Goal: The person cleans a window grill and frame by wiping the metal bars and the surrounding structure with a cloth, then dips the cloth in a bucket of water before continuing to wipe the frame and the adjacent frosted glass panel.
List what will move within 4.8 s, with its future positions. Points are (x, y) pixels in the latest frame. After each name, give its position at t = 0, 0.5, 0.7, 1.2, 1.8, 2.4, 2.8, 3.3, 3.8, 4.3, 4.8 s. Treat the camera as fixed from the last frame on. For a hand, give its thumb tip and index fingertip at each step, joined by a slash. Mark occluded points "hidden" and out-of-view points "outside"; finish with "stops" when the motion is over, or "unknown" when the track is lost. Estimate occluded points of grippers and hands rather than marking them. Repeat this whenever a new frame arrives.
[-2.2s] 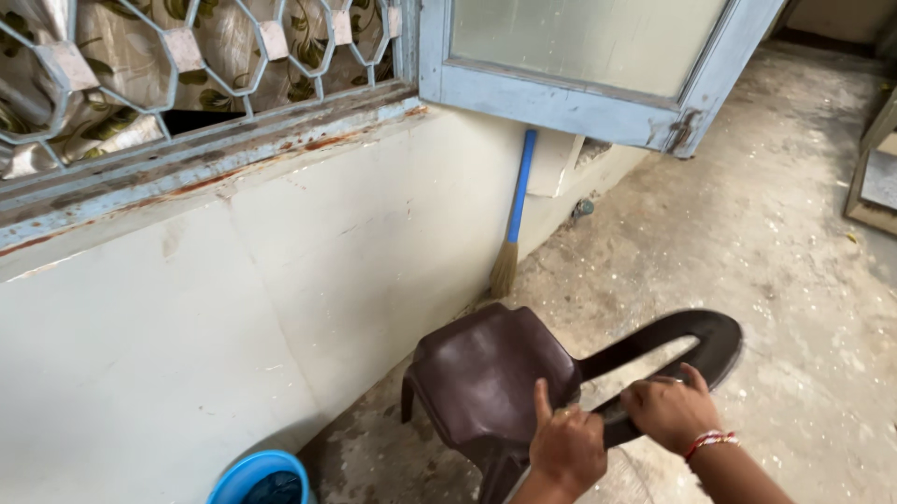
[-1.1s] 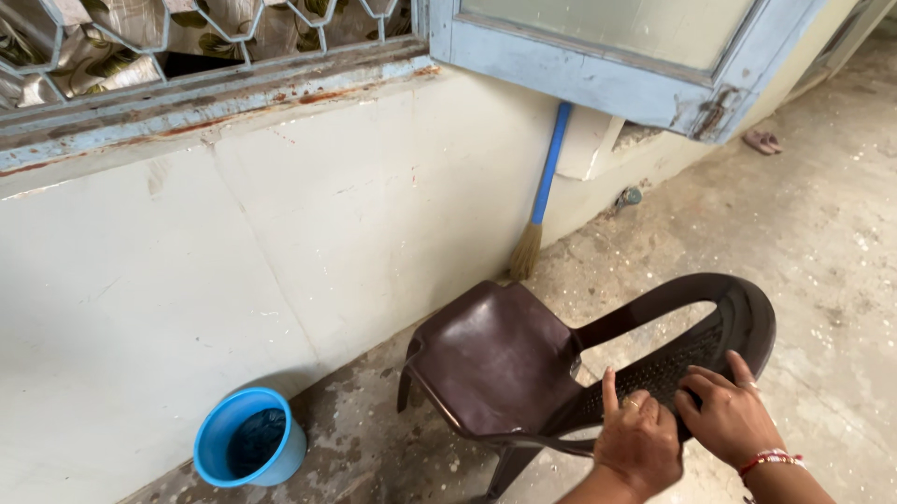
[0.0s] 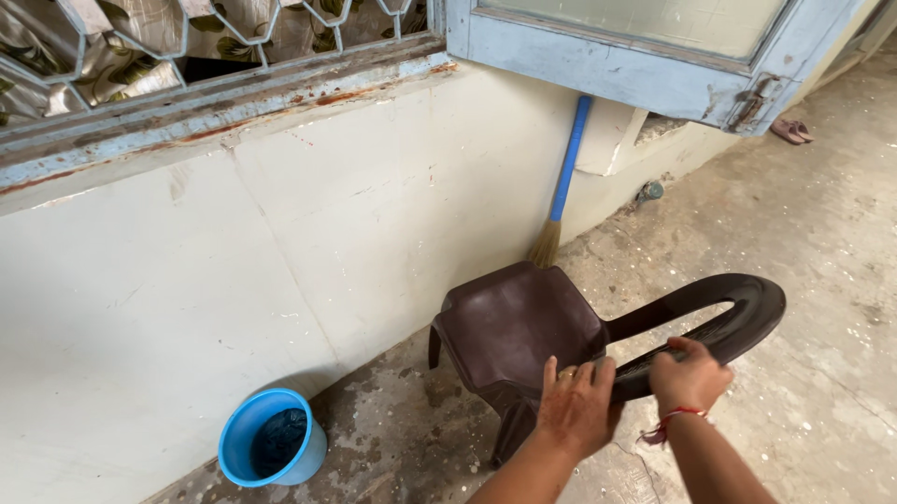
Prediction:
dark brown plastic chair: (561, 340) (611, 374) (632, 378) (550, 340) stops
blue plastic bucket: (272, 440) (272, 440) (272, 440) (272, 440) (272, 440) (272, 440) (295, 468) (306, 466) (344, 399) (479, 329) (538, 357)
dark teal cloth: (279, 440) (279, 440) (279, 440) (279, 440) (279, 440) (279, 440) (279, 440) (297, 479) (320, 413) (450, 335) (510, 352)
left hand: (615, 407)/(607, 368) (738, 468)/(738, 435) outside/(766, 450) (521, 420)/(519, 382) (269, 464)/(269, 436) outside/(267, 482) outside outside (317, 462)/(316, 471) (439, 381)/(444, 382) (496, 395)/(496, 399)
right hand: (667, 357)/(674, 342) (814, 410)/(814, 396) (837, 422)/(852, 403) (559, 372)/(564, 346) (358, 422)/(362, 402) (316, 467)/(323, 446) (336, 451)/(349, 420) (352, 444)/(360, 436) (397, 400)/(407, 396) (531, 346)/(543, 342) (592, 388)/(604, 392)

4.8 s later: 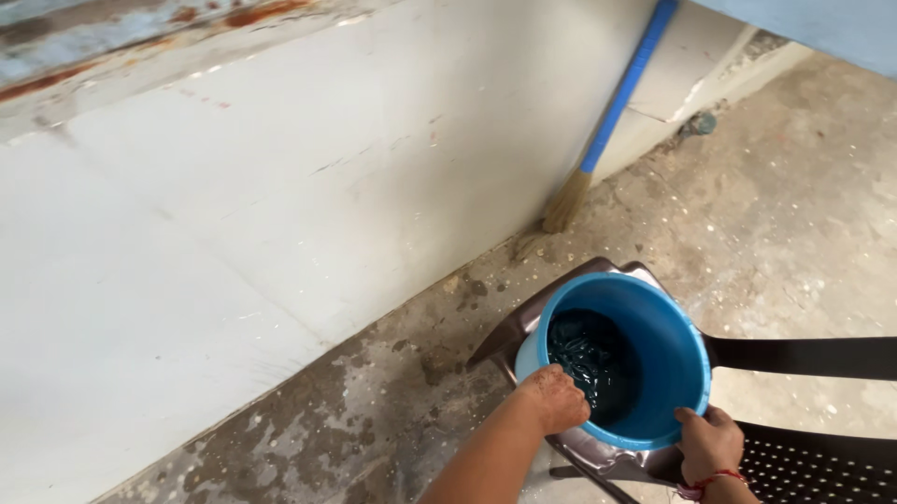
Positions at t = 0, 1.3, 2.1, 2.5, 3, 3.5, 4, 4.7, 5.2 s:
blue plastic bucket: (617, 361) (655, 385) (677, 378) stops
dark teal cloth: (591, 364) (648, 363) (645, 377) (733, 358) (674, 364) (641, 375) (672, 369) (683, 361) (655, 354)
left hand: (562, 414)/(560, 416) (631, 464)/(613, 450) (640, 417)/(645, 375) (685, 399)/(678, 353) (655, 397)/(641, 377) (623, 380)/(598, 370) (625, 345)/(634, 364) (638, 339)/(633, 364) (626, 344)/(619, 356)
right hand: (683, 410)/(694, 412) (729, 407)/(740, 394) (623, 412)/(620, 401) (713, 360)/(699, 358) (663, 374)/(666, 365) (602, 392)/(602, 388) (675, 370)/(654, 367) (681, 389)/(674, 380) (626, 380)/(639, 380)

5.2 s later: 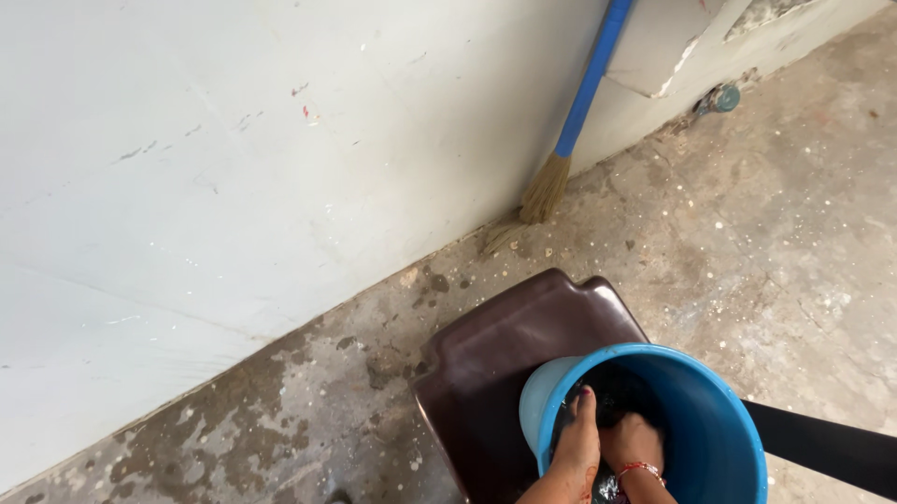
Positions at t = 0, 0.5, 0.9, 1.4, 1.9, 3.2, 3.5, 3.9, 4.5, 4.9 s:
dark teal cloth: (611, 417) (613, 429) (670, 467) (675, 461) (651, 484) (720, 478) (797, 455) hidden hidden hidden
left hand: (585, 389)/(582, 398) (587, 389)/(576, 400) (604, 371)/(657, 426) (629, 398)/(691, 448) (699, 502)/outside (733, 476)/(686, 466) (733, 452)/(735, 416) unknown
right hand: (594, 425)/(614, 423) (609, 437)/(627, 409) (716, 443)/(697, 438) (714, 468)/(721, 437) (682, 434)/(671, 414) (730, 422)/(726, 427) (853, 467)/(815, 366) unknown

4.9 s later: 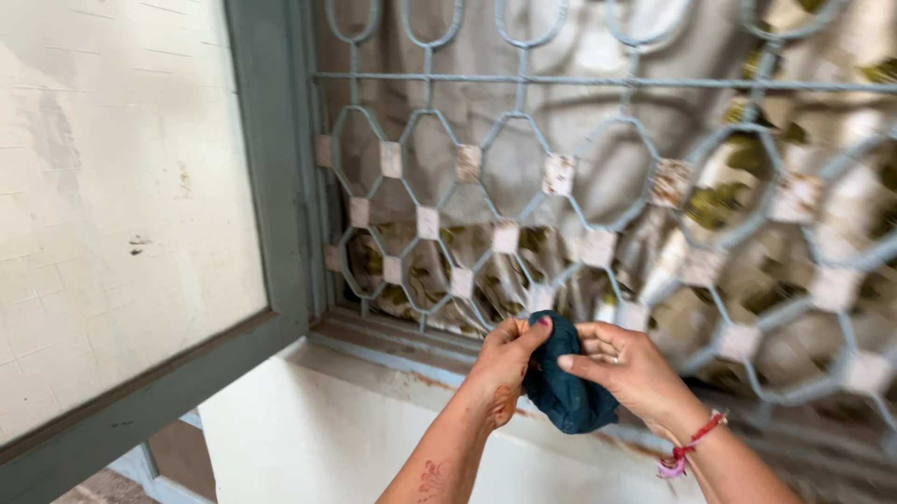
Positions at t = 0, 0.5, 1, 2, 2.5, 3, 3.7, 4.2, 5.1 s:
dark teal cloth: (565, 375) (485, 305) (387, 249) (381, 171) (357, 104) (351, 97) (358, 122) (354, 121) (348, 105)
left hand: (549, 322)/(543, 338) (457, 274)/(451, 269) (377, 199)/(375, 208) (324, 139)/(326, 131) (342, 97)/(322, 54) (345, 106)/(333, 62) (362, 160)/(351, 131) (339, 132)/(337, 120) (318, 56)/(318, 37)
right hand: (567, 362)/(564, 338) (504, 272)/(495, 267) (392, 229)/(407, 213) (414, 141)/(423, 145) (362, 85)/(364, 48) (357, 94)/(346, 57) (363, 123)/(349, 99) (355, 110)/(351, 96) (345, 106)/(331, 81)

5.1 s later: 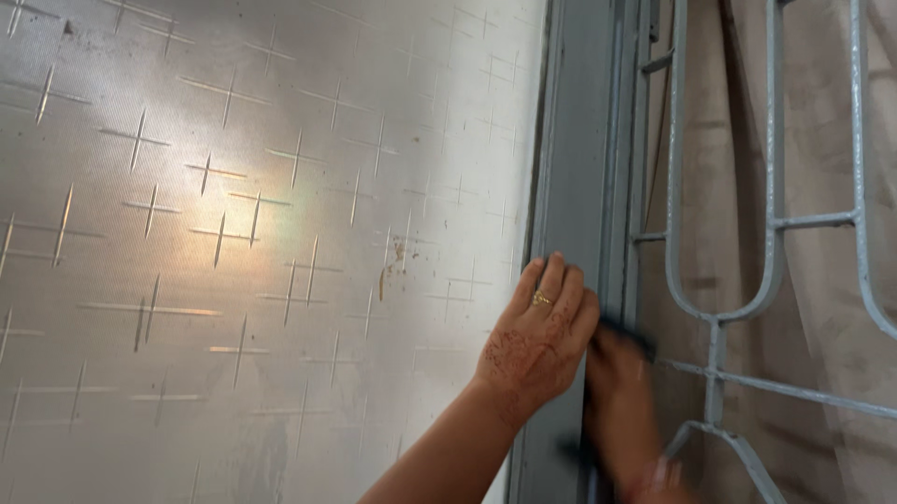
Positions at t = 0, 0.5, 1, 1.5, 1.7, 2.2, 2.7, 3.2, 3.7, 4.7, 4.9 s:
dark teal cloth: (605, 378) (588, 446) outside outside (575, 446) (566, 497) (572, 457) outside outside (561, 426) (544, 346)
left hand: (574, 323)/(578, 293) (582, 320)/(589, 296) (581, 333)/(587, 318) (531, 395)/(562, 371) (547, 402)/(566, 364) (536, 397)/(564, 365) (537, 410)/(549, 367) outside (616, 498)/(579, 470) (579, 355)/(549, 360) (531, 292)/(537, 267)
right hand: (599, 377)/(581, 339) (601, 466)/(600, 414) outside/(579, 474) outside/(609, 495) (557, 434)/(559, 398) outside/(549, 494) (550, 472)/(556, 429) outside outside (534, 450)/(561, 404) (533, 344)/(563, 304)

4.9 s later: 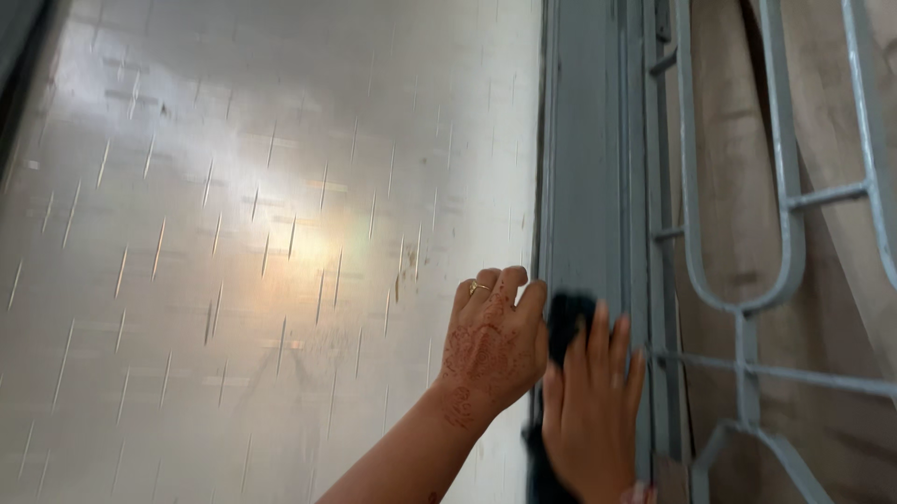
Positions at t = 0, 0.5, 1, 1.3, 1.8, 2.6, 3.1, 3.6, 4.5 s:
dark teal cloth: (563, 371) (556, 213) (544, 178) (552, 97) (555, 175) outside outside outside outside
left hand: (531, 316)/(536, 294) (508, 203)/(520, 169) (520, 130)/(507, 127) (518, 122)/(505, 119) (495, 143)/(495, 142) (529, 450)/(532, 422) (519, 471)/(527, 427) outside/(520, 484) outside
right hand: (551, 369)/(580, 329) (555, 170)/(568, 141) (533, 168)/(551, 132) (523, 32)/(536, 11) (555, 101)/(583, 110) outside/(582, 500) outside outside outside

